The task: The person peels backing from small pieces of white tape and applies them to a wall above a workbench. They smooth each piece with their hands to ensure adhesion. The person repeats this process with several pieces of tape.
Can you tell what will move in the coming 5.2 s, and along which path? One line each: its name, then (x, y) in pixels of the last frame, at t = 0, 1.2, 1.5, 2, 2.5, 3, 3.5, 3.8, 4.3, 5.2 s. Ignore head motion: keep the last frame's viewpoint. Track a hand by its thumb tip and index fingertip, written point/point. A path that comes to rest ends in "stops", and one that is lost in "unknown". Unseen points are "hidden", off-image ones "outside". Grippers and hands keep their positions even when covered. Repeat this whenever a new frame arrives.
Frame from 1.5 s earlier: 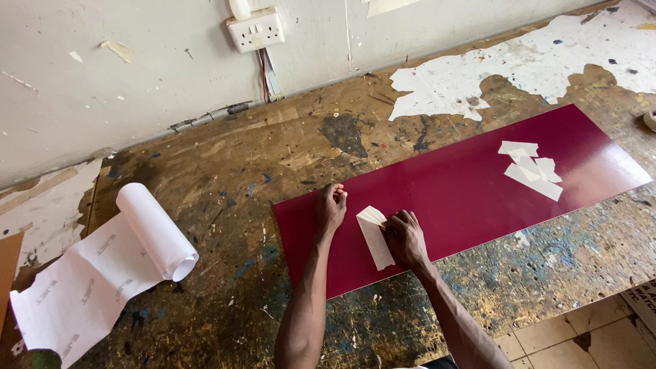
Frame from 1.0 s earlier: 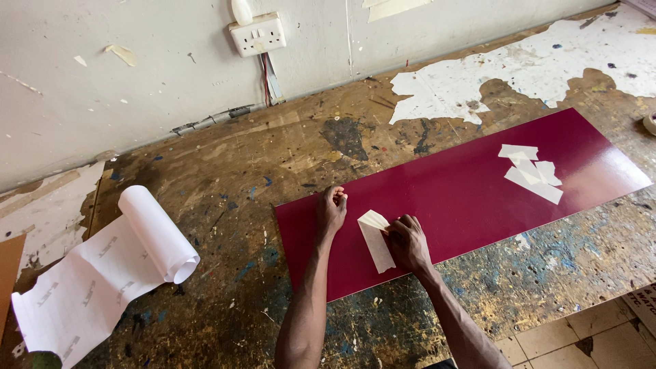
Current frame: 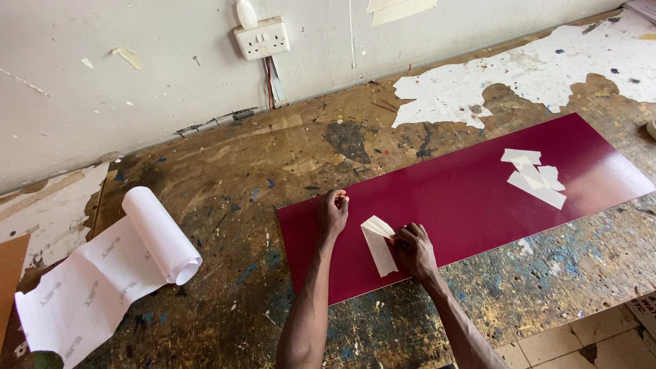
left hand: (345, 198)/(345, 194) (362, 203)/(353, 199) (367, 212)/(356, 202) (359, 210)/(356, 209) (358, 210)/(350, 208) stops
right hand: (396, 240)/(394, 239) (392, 243)/(393, 239) (390, 242)/(394, 241) (391, 240)/(395, 240) (395, 243)/(397, 244) (396, 246)/(399, 247) (399, 250)/(402, 252) (400, 249)/(404, 252) (404, 253)/(407, 255) (405, 256)/(407, 257)

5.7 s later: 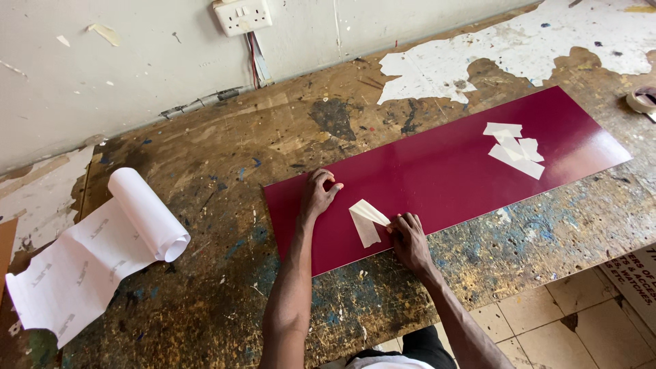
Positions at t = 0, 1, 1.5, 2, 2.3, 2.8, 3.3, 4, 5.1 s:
strip of white masking tape: (367, 218) (369, 219) (371, 220) (369, 221) (370, 219) (371, 220) (374, 223) (375, 224) (379, 227)
left hand: (343, 185)/(333, 184) (344, 185)/(333, 183) (344, 185)/(333, 183) (344, 184)/(333, 181) (352, 192)/(340, 182) stops
right hand: (389, 227)/(391, 228) (393, 232)/(395, 234) (398, 232)/(397, 233) (398, 233)/(397, 232) (399, 235)/(397, 231) (396, 237)/(397, 235) (400, 242)/(401, 242) (404, 244)/(406, 246) (412, 246)/(414, 246)

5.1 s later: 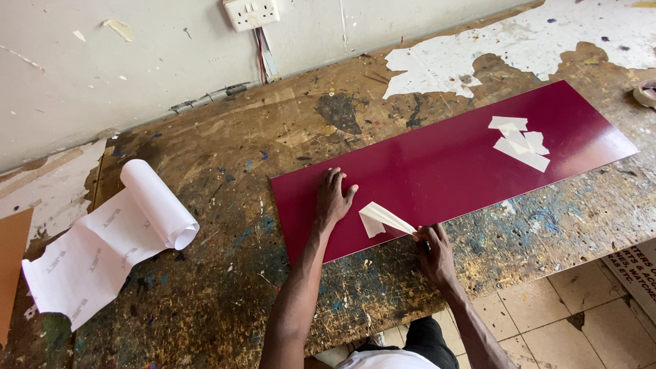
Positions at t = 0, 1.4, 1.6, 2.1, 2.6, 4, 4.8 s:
strip of white masking tape: (382, 217) (378, 187) (376, 183) (371, 169) (367, 169) (367, 174) (369, 176)
long glossy maroon panel: (451, 170) (452, 154) (451, 151) (446, 140) (443, 137) stops
left hand: (358, 185)/(346, 176) (355, 170)/(357, 161) (355, 164)/(357, 156) (353, 152)/(354, 146) (349, 154)/(352, 152) (348, 159)/(350, 154) (349, 162)/(350, 160)
right hand: (415, 236)/(416, 236) (402, 201)/(408, 200) (399, 195)/(405, 195) (400, 181)/(396, 176) (394, 186)/(392, 185) (394, 196)/(394, 196) (399, 199)/(398, 198)

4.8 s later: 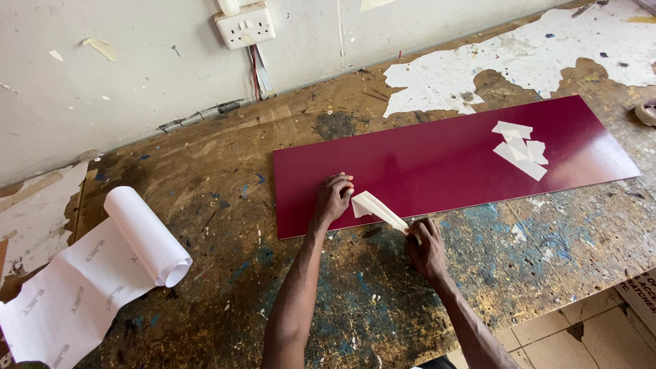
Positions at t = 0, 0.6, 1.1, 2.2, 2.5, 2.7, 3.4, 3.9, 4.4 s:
strip of white masking tape: (376, 208) (379, 211) (379, 212) (385, 216) stops
left hand: (352, 190)/(353, 187) (354, 193)/(356, 188) (351, 194)/(353, 194) (359, 210)/(360, 201) (360, 211)/(360, 202) (361, 211)/(359, 202) (363, 214)/(362, 204) (361, 215)/(360, 204) (356, 212)/(356, 206)
right hand: (408, 232)/(408, 232) (411, 236)/(412, 236) (413, 238)/(413, 237) (418, 238)/(419, 240) (419, 239)/(421, 241) (419, 242)/(421, 245) (422, 243)/(424, 244) (424, 242)/(427, 244) (424, 241)/(430, 245)

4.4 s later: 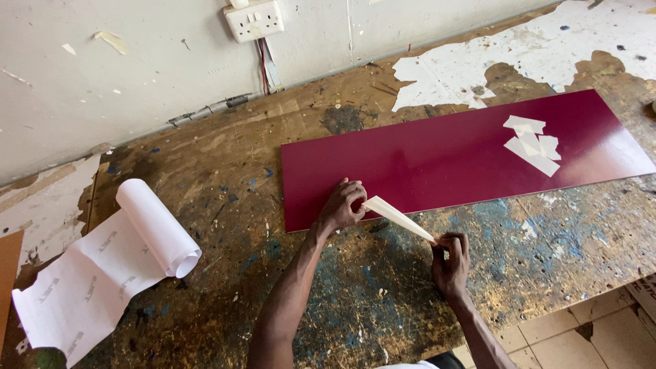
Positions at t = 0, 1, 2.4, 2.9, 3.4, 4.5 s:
strip of white masking tape: (397, 217) (402, 219) (404, 222) (405, 223) stops
right hand: (433, 239)/(438, 243) (438, 239)/(443, 243) (445, 246)/(448, 248) (445, 247)/(449, 248) (448, 246)/(451, 247) (455, 241)/(459, 244)

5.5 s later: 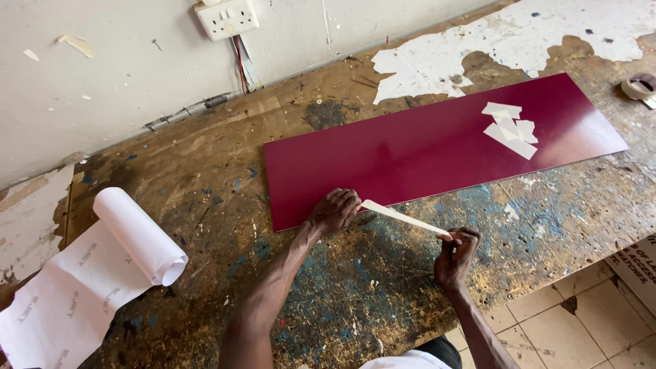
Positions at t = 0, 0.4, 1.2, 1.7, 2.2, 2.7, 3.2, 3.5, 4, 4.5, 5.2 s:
strip of white masking tape: (404, 217) (403, 219) (426, 211) (431, 209) (436, 207) (437, 203) (460, 208) (476, 199) (513, 158) (572, 96) (536, 64)
left hand: (358, 207)/(354, 207) (356, 211)/(353, 209) (374, 215)/(371, 210) (381, 207)/(377, 202) (385, 200)/(385, 197) (389, 194)/(387, 195) (407, 209)/(406, 204) (420, 191)/(421, 188) (456, 152)/(454, 153) (511, 104)/(510, 102) (477, 69)/(475, 65)
right hand: (449, 230)/(451, 235) (453, 230)/(453, 233) (480, 204)/(485, 207) (484, 205)/(486, 202) (493, 209)/(495, 208) (495, 201)/(495, 202) (521, 203)/(520, 203) (540, 202)/(540, 200) (578, 153)/(577, 152) (631, 82)/(631, 82) (594, 44)/(593, 48)

